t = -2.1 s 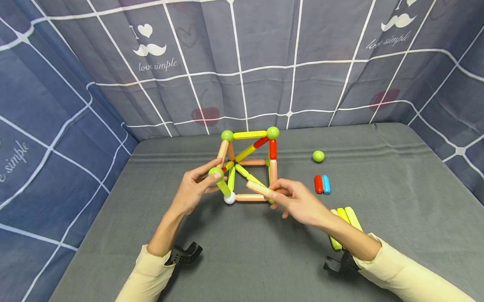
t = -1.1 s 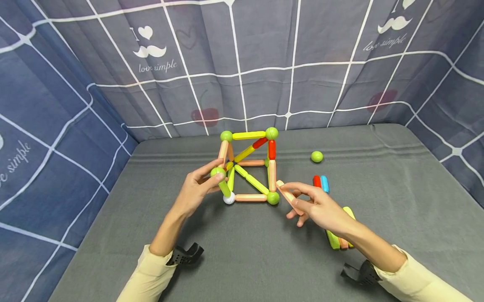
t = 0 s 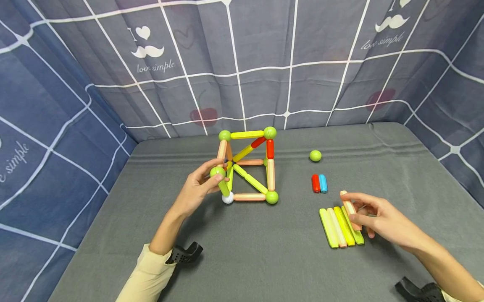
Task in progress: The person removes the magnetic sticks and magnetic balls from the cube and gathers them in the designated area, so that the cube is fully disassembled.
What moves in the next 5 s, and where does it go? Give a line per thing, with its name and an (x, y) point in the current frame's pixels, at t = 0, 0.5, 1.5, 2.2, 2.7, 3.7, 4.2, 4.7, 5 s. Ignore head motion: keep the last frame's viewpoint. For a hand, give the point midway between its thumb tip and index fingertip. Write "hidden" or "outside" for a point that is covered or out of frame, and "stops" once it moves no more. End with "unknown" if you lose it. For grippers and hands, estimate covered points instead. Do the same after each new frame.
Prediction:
long peach magnetic stick: (351, 211) (361, 226) (356, 225) stops
short red magnetic stick: (270, 148) (270, 148) (270, 148) (271, 149) (272, 150) (272, 148) (286, 150) (318, 169) (330, 176)
right hand: (344, 209) (355, 219) (287, 157) (268, 150) (269, 150) (268, 146) (282, 149) (314, 168) (328, 177)

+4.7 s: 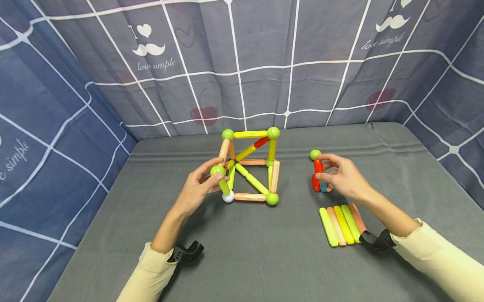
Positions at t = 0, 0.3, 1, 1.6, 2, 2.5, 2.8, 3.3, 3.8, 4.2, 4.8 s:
short red magnetic stick: (318, 168) (330, 175) (329, 182) stops
long peach magnetic stick: (275, 176) (275, 176) (275, 176) (275, 176) (274, 176) (271, 176) (272, 175) (286, 183) (310, 190) (347, 201) (368, 216)
right hand: (315, 167) (328, 176) (328, 180) (296, 182) (270, 185) (268, 186) (270, 184) (284, 180) (307, 188) (343, 195) (363, 209)

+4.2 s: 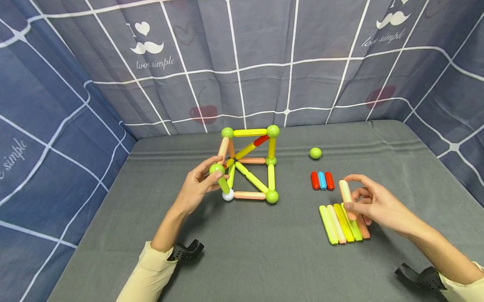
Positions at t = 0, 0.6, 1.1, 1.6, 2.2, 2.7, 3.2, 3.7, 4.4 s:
long peach magnetic stick: (347, 200) (369, 214) (368, 217) stops
magnetic stick-and-ball cube frame: (248, 164) (248, 164) (248, 164) (248, 164) (249, 167) (251, 175) (251, 182) (251, 182) (249, 187)
green magnetic ball: (217, 169) (217, 169) (217, 169) (217, 169) (219, 173) (228, 190) (246, 205) (245, 205) (271, 205)
short red magnetic stick: hidden hidden hidden hidden hidden hidden hidden (235, 198) (255, 206)
long lime green magnetic stick: (224, 185) (224, 185) (224, 185) (224, 185) (226, 188) (235, 203) (250, 217) (250, 217) (270, 217)
long peach magnetic stick: (223, 148) (223, 148) (223, 148) (223, 148) (224, 152) (226, 166) (232, 183) (231, 183) (244, 192)
left hand: (219, 166) (220, 166) (219, 166) (219, 166) (221, 169) (231, 184) (240, 190) (215, 167) (220, 181)
right hand: (343, 193) (363, 207) (362, 210) (365, 208) (324, 193) (283, 200) (285, 194) (285, 194) (281, 180)

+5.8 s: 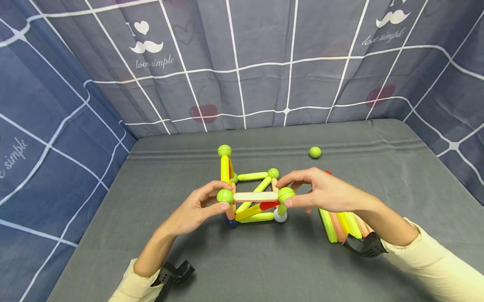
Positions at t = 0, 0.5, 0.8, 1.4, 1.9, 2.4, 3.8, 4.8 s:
green magnetic ball: (287, 196) (285, 194) (283, 190) (285, 191) (289, 186) (315, 176) (349, 179) (346, 181)
short red magnetic stick: (269, 205) (269, 203) (267, 200) (266, 193) (269, 187) (295, 176) (339, 177) (340, 185)
long peach magnetic stick: (256, 196) (255, 195) (250, 195) (250, 200) (243, 208) stops
right hand: (280, 198) (276, 196) (275, 193) (279, 193) (282, 189) (310, 175) (344, 180) (341, 182)

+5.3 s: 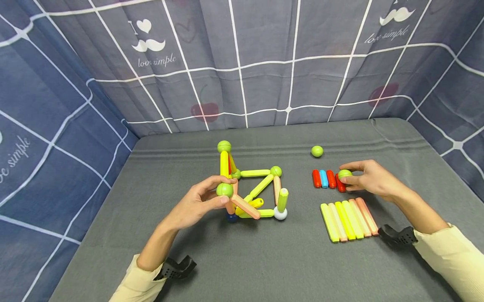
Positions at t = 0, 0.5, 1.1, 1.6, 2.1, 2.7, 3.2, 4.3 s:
green magnetic ball: (345, 175) (343, 183) (341, 163) (332, 151) stops
long lime green magnetic stick: (282, 200) (282, 200) (282, 200) (282, 200) (282, 200) (280, 197) (290, 191) (376, 215)
right hand: (341, 176) (339, 183) (336, 163) (331, 151) (330, 148) (279, 206) (290, 199) (369, 202)

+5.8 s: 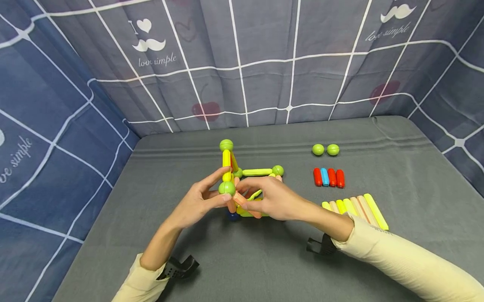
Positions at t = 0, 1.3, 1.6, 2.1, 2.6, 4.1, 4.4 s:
long peach magnetic stick: (247, 206) (269, 206) (305, 204) (374, 199) (383, 208) stops
right hand: (233, 203) (255, 199) (295, 193) (365, 186) (373, 194) (275, 201) (254, 207)

